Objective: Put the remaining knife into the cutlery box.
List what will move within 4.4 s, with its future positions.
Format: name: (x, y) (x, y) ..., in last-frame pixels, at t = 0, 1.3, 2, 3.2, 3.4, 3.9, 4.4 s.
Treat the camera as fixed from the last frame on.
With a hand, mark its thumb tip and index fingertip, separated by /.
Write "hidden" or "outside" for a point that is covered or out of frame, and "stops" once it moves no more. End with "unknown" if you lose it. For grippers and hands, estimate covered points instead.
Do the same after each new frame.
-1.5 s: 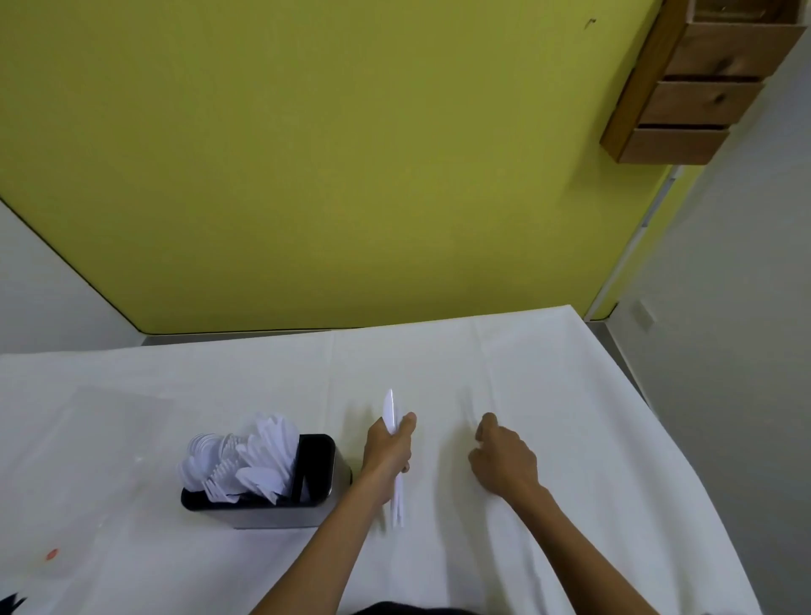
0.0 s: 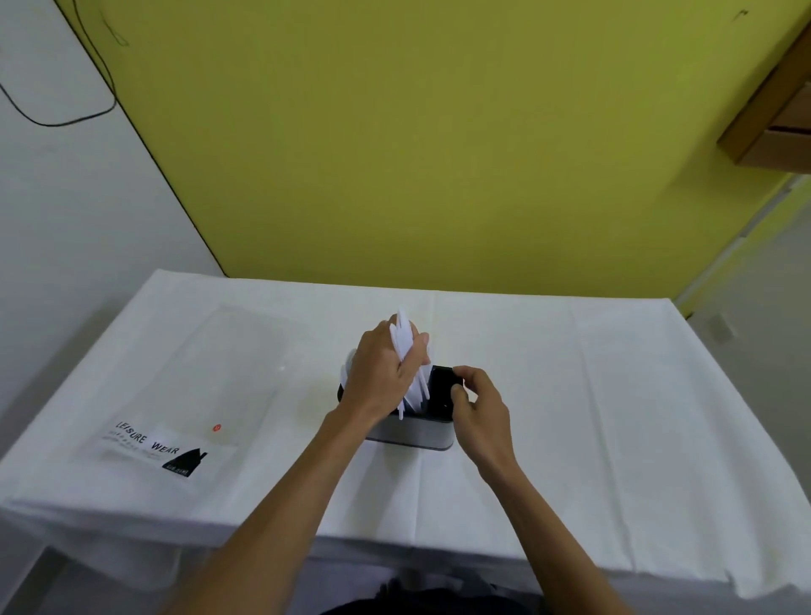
left hand: (422, 329)/(415, 350) (425, 351)/(403, 336) (429, 354)/(404, 327) (438, 345)/(439, 308) (432, 354)/(431, 356) (428, 357)/(435, 354) (433, 363)/(425, 328)
right hand: (463, 389)/(453, 372) (450, 394)/(442, 382) (452, 387)/(440, 381) stops

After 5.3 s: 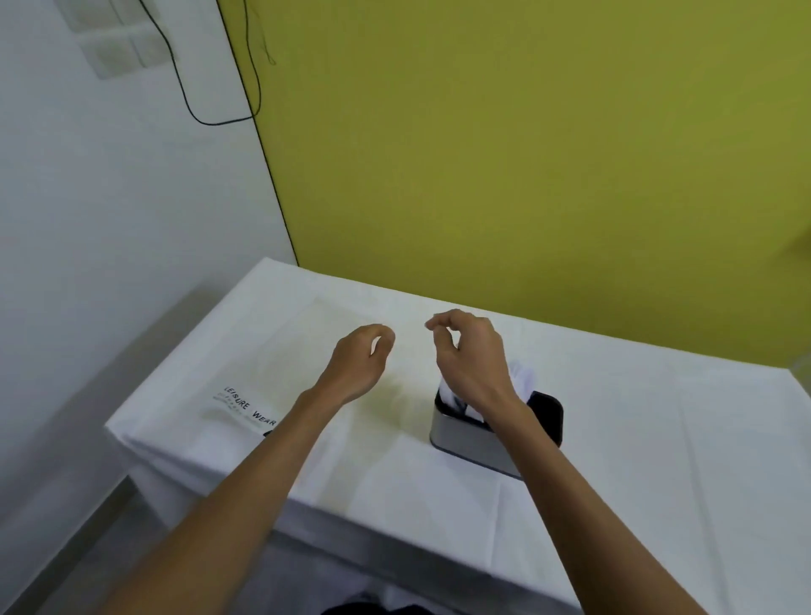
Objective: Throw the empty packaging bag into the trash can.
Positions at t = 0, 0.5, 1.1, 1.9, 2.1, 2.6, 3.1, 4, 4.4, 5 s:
clear plastic packaging bag: (294, 368) (294, 368) (305, 370) (540, 324) (679, 473) outside outside outside outside outside
left hand: (388, 335)/(391, 335) (260, 360)/(264, 357) (270, 355)/(273, 333) (491, 240)/(481, 229) (665, 345)/(660, 333) outside outside outside outside outside
right hand: (444, 327)/(428, 326) (328, 391)/(335, 378) (341, 390)/(350, 339) (629, 334)/(667, 330) outside outside outside outside outside outside

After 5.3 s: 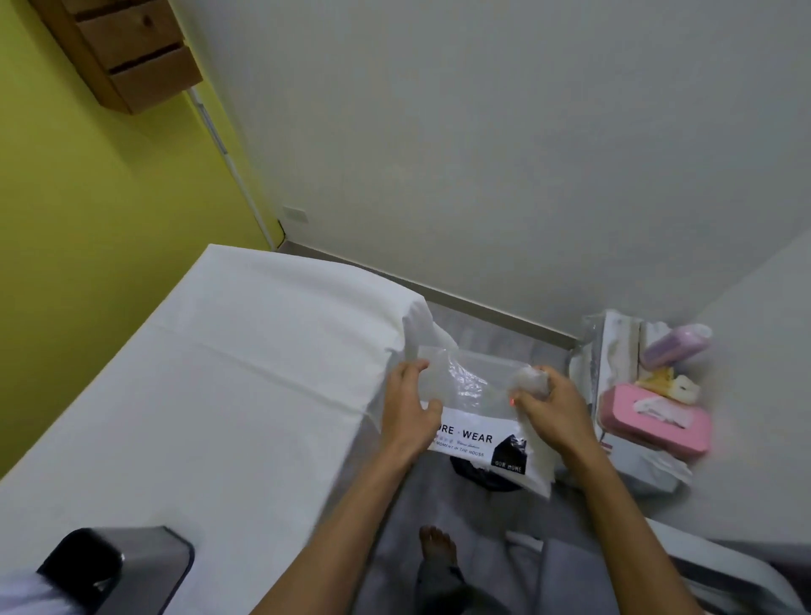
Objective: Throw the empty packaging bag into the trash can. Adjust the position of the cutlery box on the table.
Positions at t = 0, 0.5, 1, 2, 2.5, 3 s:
clear plastic packaging bag: (479, 416) (500, 425) (491, 423) hidden hidden hidden
grey and black cutlery box: (112, 577) (112, 577) (112, 577) (129, 593) (143, 583) (132, 575)
left hand: (434, 402)/(424, 365) (485, 433)/(485, 417) (461, 404)/(461, 387) outside outside outside
right hand: (513, 391)/(519, 381) (510, 415)/(527, 410) (482, 388)/(485, 380) outside/(40, 582) outside/(32, 581) outside/(12, 591)

